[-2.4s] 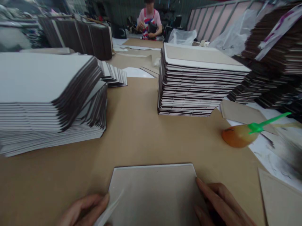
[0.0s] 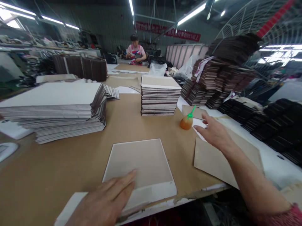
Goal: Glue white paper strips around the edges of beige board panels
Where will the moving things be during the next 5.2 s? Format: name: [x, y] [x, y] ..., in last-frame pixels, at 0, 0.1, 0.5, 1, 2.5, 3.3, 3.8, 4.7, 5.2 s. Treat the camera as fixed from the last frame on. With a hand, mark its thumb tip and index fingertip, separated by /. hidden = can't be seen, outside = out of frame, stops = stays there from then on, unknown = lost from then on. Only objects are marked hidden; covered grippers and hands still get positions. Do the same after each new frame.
orange glue bottle with green nozzle: [186, 122] [186, 122] [187, 122] [161, 134] [122, 131] [118, 135] [125, 134] [122, 133] [123, 133]
bunch of white paper strips: [78, 206] [95, 196] [103, 190] [120, 193] stops
left hand: [110, 201]/[133, 185] [120, 192]/[139, 179] [123, 186]/[137, 178] [128, 193]/[139, 178] [132, 195]/[140, 177] [128, 195]/[140, 176] [130, 193]/[140, 176] [130, 195]/[140, 177] [127, 195]/[140, 177]
right hand: [195, 126]/[200, 116] [191, 127]/[198, 118] [185, 122]/[188, 120] [161, 133]/[157, 129] [118, 135]/[120, 133] [115, 142]/[113, 131] [121, 143]/[120, 133] [119, 139]/[118, 133] [119, 139]/[118, 132]

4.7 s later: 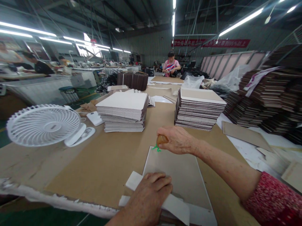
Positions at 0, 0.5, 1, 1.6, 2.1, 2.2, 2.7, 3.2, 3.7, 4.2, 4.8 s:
orange glue bottle with green nozzle: [162, 139] [163, 140] [162, 137] [164, 137] [176, 137] [180, 138] [203, 143] [204, 144] [212, 145] [209, 145] [185, 140]
left hand: [165, 204]/[175, 189] [162, 202]/[176, 189] [158, 203]/[175, 188] [155, 205]/[175, 189] [153, 205]/[174, 189] [153, 205]/[174, 188] [154, 201]/[174, 189] [153, 201]/[173, 189] [155, 199]/[174, 188] [157, 198]/[174, 189] [156, 201]/[175, 190]
right hand: [162, 145]/[161, 139] [162, 144]/[162, 138] [161, 143]/[162, 137] [164, 141]/[164, 136] [176, 142]/[176, 138] [179, 143]/[179, 138] [202, 146]/[202, 143] [202, 147]/[202, 143] [209, 147]/[209, 145] [205, 147]/[206, 144] [184, 143]/[184, 139]

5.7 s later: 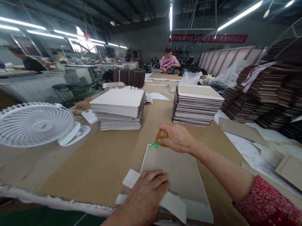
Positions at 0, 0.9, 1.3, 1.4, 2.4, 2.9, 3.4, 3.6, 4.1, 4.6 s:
orange glue bottle with green nozzle: [162, 136] [192, 139] [194, 140] [193, 139] [168, 137] [166, 135] [191, 138] [191, 138] [176, 137] [181, 137]
right hand: [160, 140]/[161, 133] [190, 142]/[192, 139] [192, 141]/[193, 138] [191, 141]/[192, 138] [167, 140]/[168, 134] [164, 139]/[166, 134] [188, 139]/[190, 137] [188, 140]/[190, 138] [175, 140]/[175, 135] [180, 139]/[182, 136]

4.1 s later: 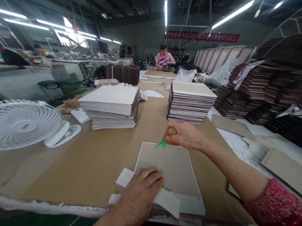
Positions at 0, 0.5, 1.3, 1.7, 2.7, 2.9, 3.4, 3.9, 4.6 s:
orange glue bottle with green nozzle: [170, 134] [175, 134] [164, 134] [180, 134] [181, 139] [198, 140] [227, 133] [221, 135] [213, 138]
bunch of white paper strips: [148, 191] [148, 191] [148, 191] [148, 191] [147, 190] [147, 190] [145, 189] [140, 175] [154, 180]
left hand: [148, 195]/[166, 182] [150, 194]/[166, 182] [147, 197]/[166, 182] [151, 195]/[166, 182] [145, 195]/[165, 181] [147, 194]/[165, 181] [144, 190]/[165, 182] [137, 178]/[149, 169] [173, 178]/[167, 185]
right hand: [169, 137]/[169, 132] [174, 136]/[176, 133] [163, 137]/[164, 132] [178, 136]/[180, 134] [178, 138]/[179, 134] [195, 133]/[196, 136] [229, 131]/[224, 128] unknown

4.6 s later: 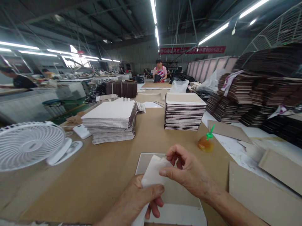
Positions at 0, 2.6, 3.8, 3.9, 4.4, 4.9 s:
bunch of white paper strips: [149, 188] [116, 188] [115, 203] [112, 203] [112, 196] [121, 183]
single white paper strip: hidden [158, 181] [154, 174] [154, 173] [160, 172] [161, 160]
left hand: [166, 185]/[162, 194] [112, 166]/[114, 168] [139, 192]/[136, 194] [137, 191]/[136, 193] [138, 170]/[133, 175] [140, 158]/[138, 157]
right hand: [161, 170]/[168, 162] [160, 155]/[155, 150] [172, 147]/[173, 151] [174, 147]/[175, 152] [181, 164]/[184, 172] [180, 155]/[182, 154]

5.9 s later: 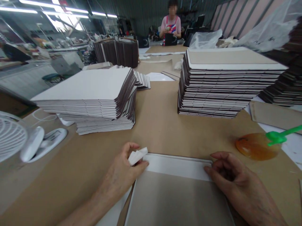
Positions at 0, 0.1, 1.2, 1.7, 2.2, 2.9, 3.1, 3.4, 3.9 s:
bunch of white paper strips: [125, 188] [125, 185] [131, 170] [134, 164] [133, 169] [134, 199] [135, 198] [137, 198] [134, 198]
right hand: [209, 165]/[214, 158] [210, 165]/[214, 159] [208, 164]/[210, 159] [209, 166]/[212, 170] [228, 159]/[227, 163] [222, 184]/[208, 170] stops

